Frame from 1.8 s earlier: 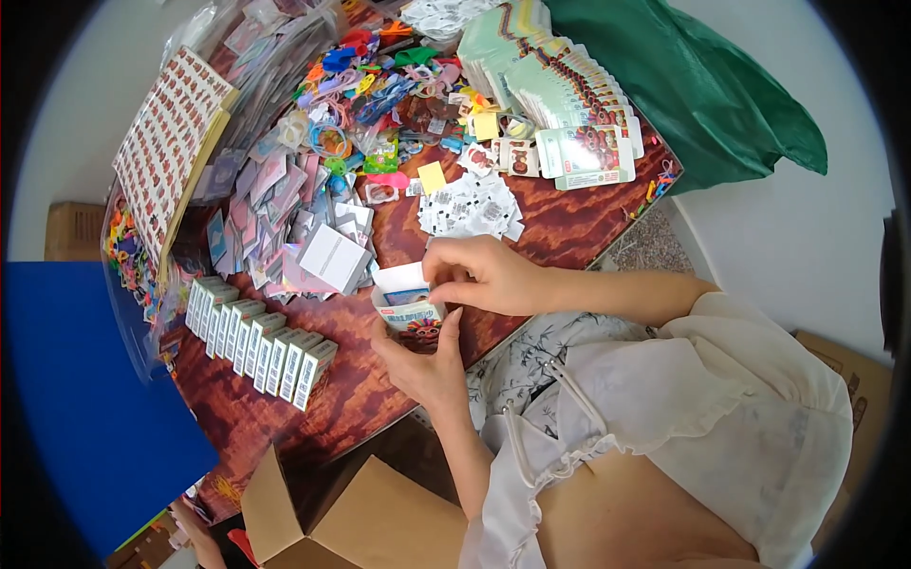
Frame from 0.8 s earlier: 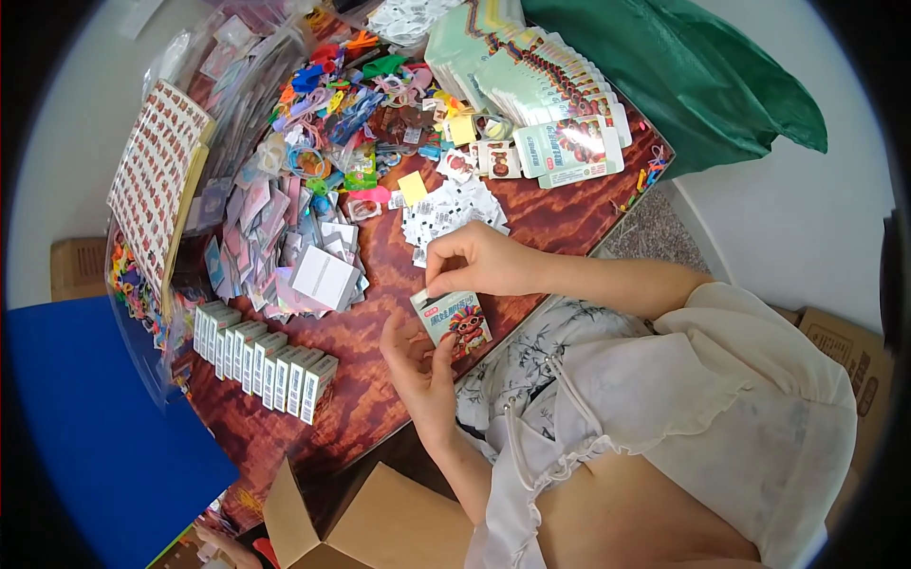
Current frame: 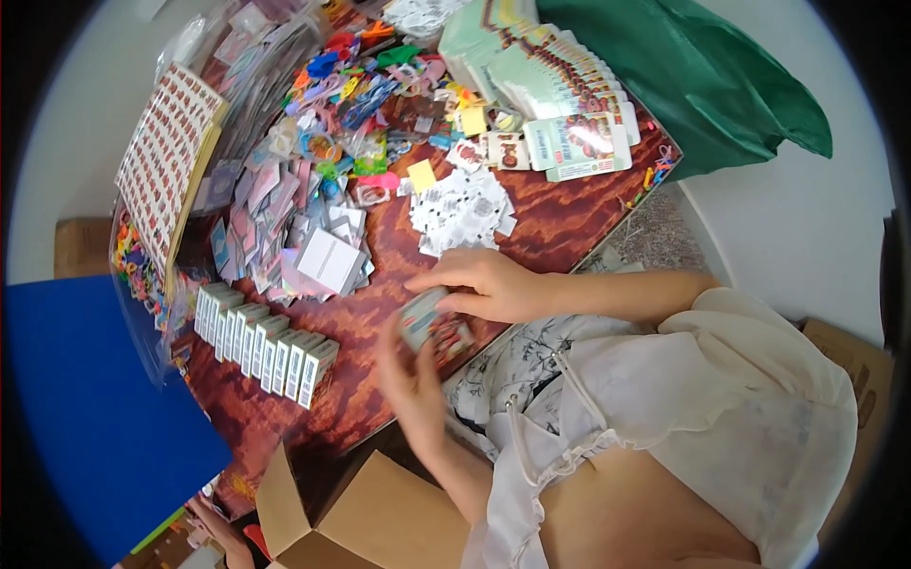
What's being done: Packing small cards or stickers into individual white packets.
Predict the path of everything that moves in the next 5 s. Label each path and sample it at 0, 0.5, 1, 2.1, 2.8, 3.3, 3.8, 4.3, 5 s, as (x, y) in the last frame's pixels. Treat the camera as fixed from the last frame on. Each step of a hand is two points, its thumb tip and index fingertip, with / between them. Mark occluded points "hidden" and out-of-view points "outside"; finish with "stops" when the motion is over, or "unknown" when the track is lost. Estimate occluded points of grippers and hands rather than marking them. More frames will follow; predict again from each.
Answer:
small printed green carton: (434, 326) (326, 371) (333, 377) stops
small printed green carton: (574, 145) (557, 151) (525, 197) (461, 304) (469, 322) (474, 324) (417, 315) (417, 343) (416, 342)
pink Hello Kitty card with white back: (329, 259) (329, 259) (329, 259) (329, 259) (329, 259) (329, 259) (329, 259) (322, 260) (432, 281)
left hand: (426, 343)/(390, 312) (339, 378)/(304, 377) (408, 343)/(355, 327) (433, 330)/(417, 304) (453, 338)/(404, 318) (460, 339)/(413, 311) (434, 346)/(371, 312) (444, 355)/(376, 333) (433, 359)/(382, 327)
right hand: (441, 303)/(428, 296) (576, 157)/(563, 115) (522, 215)/(522, 208) (456, 273)/(440, 254) (455, 302)/(450, 297) (469, 299)/(464, 295) (436, 273)/(433, 271) (360, 288)/(333, 267) (436, 258)/(441, 251)

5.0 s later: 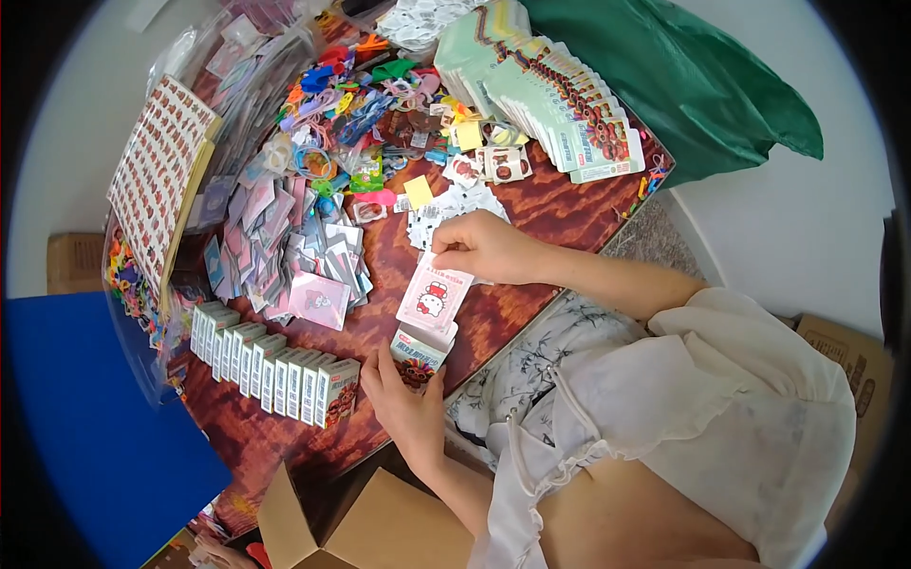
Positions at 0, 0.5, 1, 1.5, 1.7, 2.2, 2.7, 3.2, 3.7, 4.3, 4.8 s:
small printed green carton: (419, 356) (415, 352) (402, 344) (399, 342) (407, 333) (409, 343) stops
pink Hello Kitty card with white back: (434, 294) (427, 319) hidden hidden hidden hidden hidden hidden hidden hidden hidden
small clear trinket packet: (370, 212) (370, 212) (370, 212) (379, 221) (400, 295) (405, 321) (407, 317) (395, 325) (390, 326) (396, 325) hidden
left hand: (435, 371)/(384, 341) (443, 364)/(389, 337) (430, 353)/(373, 338) (426, 354)/(368, 340) (432, 348)/(374, 334) (439, 353)/(378, 344) (443, 352)/(381, 345) (444, 345)/(379, 342) stops
right hand: (437, 271)/(442, 265) (421, 295)/(426, 288) (399, 303)/(398, 297) (385, 231)/(376, 219) (406, 290)/(399, 298) (418, 326)/(407, 309) (423, 316)/(422, 307) (417, 332)/(418, 321) (417, 335)/(410, 328) (416, 321)/(414, 314) (406, 335)/(406, 323)

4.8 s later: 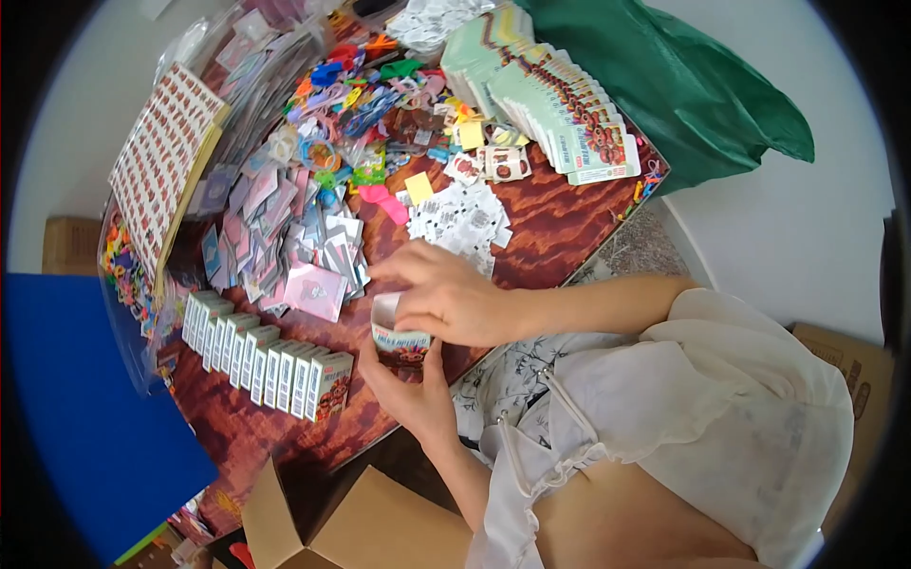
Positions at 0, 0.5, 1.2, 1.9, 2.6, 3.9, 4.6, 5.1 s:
small printed green carton: (401, 336) (407, 327) (399, 332) (399, 332) (402, 321) (381, 327) (429, 308) (431, 325)
small white barcode label: hidden (459, 230) (456, 200) (454, 201) (415, 197) stops
small toy in clear wrapper: hidden (397, 156) (397, 156) (397, 156) (397, 156) (379, 318) hidden hidden
left hand: (439, 340)/(375, 331) (428, 345)/(375, 327) (424, 347)/(367, 333) (423, 350)/(368, 333) (425, 342)/(370, 322) (426, 333)/(366, 336) (432, 344)/(358, 316) (420, 346)/(380, 321)
right hand: (402, 327)/(403, 315) (461, 235)/(464, 225) (446, 191)/(444, 190) (449, 204)/(446, 197) (426, 185)/(418, 179) (403, 317)/(392, 302) (411, 282)/(407, 278) (427, 310)/(415, 302)

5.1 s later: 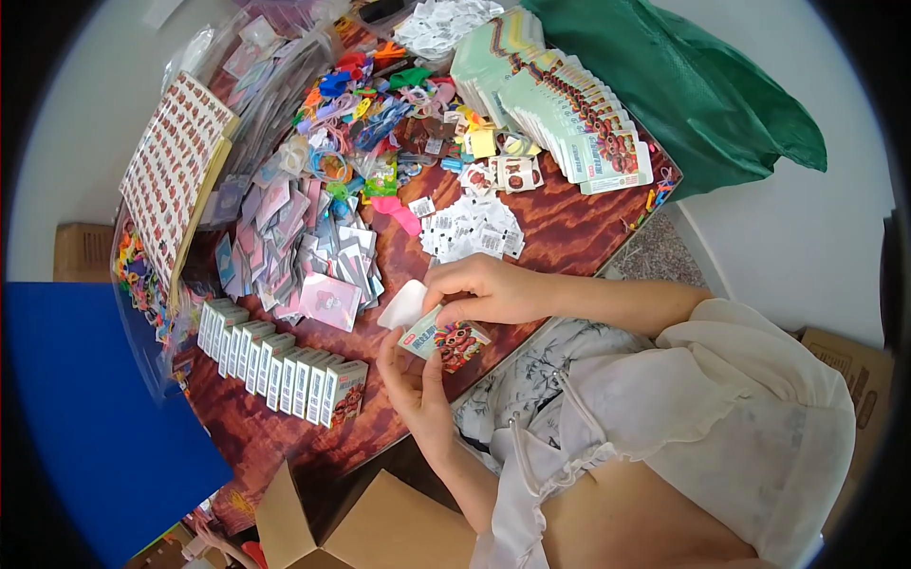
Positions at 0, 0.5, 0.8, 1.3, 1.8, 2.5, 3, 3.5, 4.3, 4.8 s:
small printed green carton: (444, 339) (460, 335) (466, 337) (463, 346) (370, 375) (330, 386) (326, 393) (340, 391) stops
small printed green carton: (613, 161) (613, 161) (613, 161) (613, 161) (613, 161) (613, 161) (594, 159) (474, 354) (467, 351) (471, 332)
left hand: (434, 354)/(394, 330) (450, 353)/(402, 327) (458, 353)/(408, 322) (448, 356)/(417, 325) (367, 397)/(346, 378) (345, 377)/(298, 376) (342, 381)/(289, 383) (497, 373)/(465, 315) (449, 353)/(444, 325) (456, 354)/(413, 321)
right hand: (440, 320)/(429, 313) (443, 320)/(436, 312) (438, 310)/(443, 304) (456, 326)/(445, 319) (449, 295)/(431, 290) (541, 204)/(540, 202) (617, 154)/(618, 144) (485, 354)/(453, 337) (462, 326)/(445, 323) (464, 301)/(462, 289)

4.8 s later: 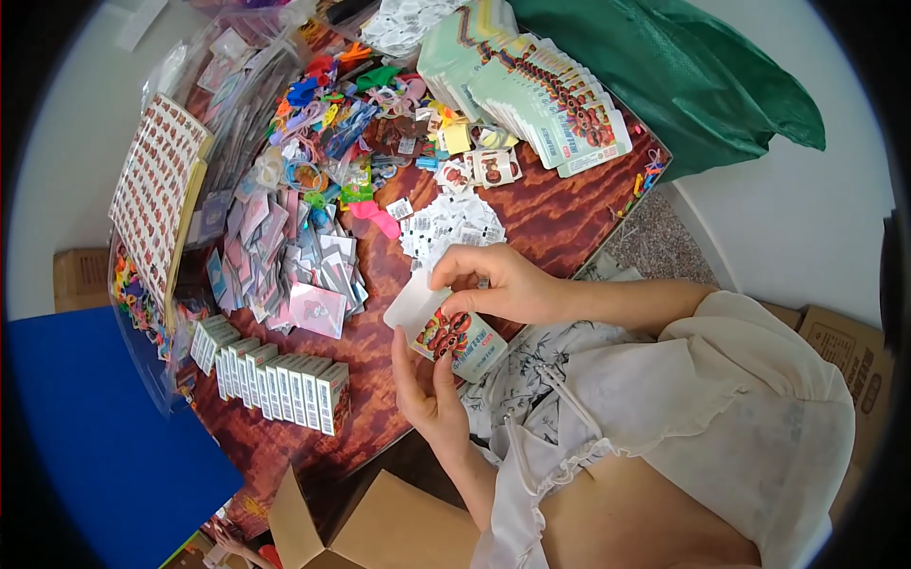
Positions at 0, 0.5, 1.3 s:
small printed green carton: (455, 334) (467, 352) (473, 355)
left hand: (443, 356)/(397, 328) (453, 364)/(396, 338) (454, 358)/(419, 326)
right hand: (445, 305)/(442, 293) (449, 325)/(447, 317) (464, 331)/(441, 326)

